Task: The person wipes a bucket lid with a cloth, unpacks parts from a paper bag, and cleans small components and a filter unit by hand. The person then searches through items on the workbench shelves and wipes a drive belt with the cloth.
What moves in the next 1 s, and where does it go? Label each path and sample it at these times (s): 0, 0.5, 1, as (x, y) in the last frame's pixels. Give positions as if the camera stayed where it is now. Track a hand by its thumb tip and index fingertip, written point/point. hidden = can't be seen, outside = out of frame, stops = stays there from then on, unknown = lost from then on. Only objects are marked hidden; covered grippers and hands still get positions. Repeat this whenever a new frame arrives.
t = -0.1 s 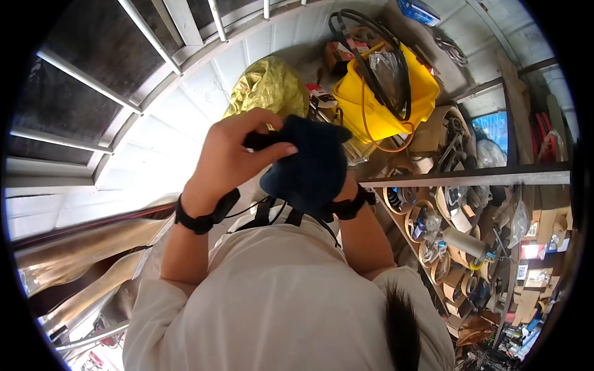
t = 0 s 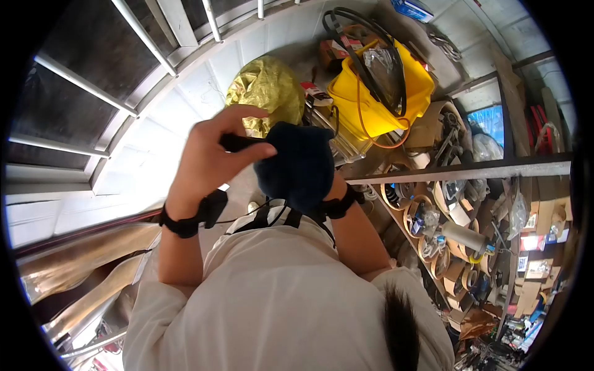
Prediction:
dark blue cloth: (297, 165) (324, 162) (338, 148)
black ribbed drive belt: (241, 143) (235, 134) (221, 135)
left hand: (261, 141)/(253, 118) (180, 110)/(179, 115) (108, 120)/(114, 118)
right hand: (274, 161)/(278, 154) (308, 154)/(321, 148) (321, 147)/(325, 138)

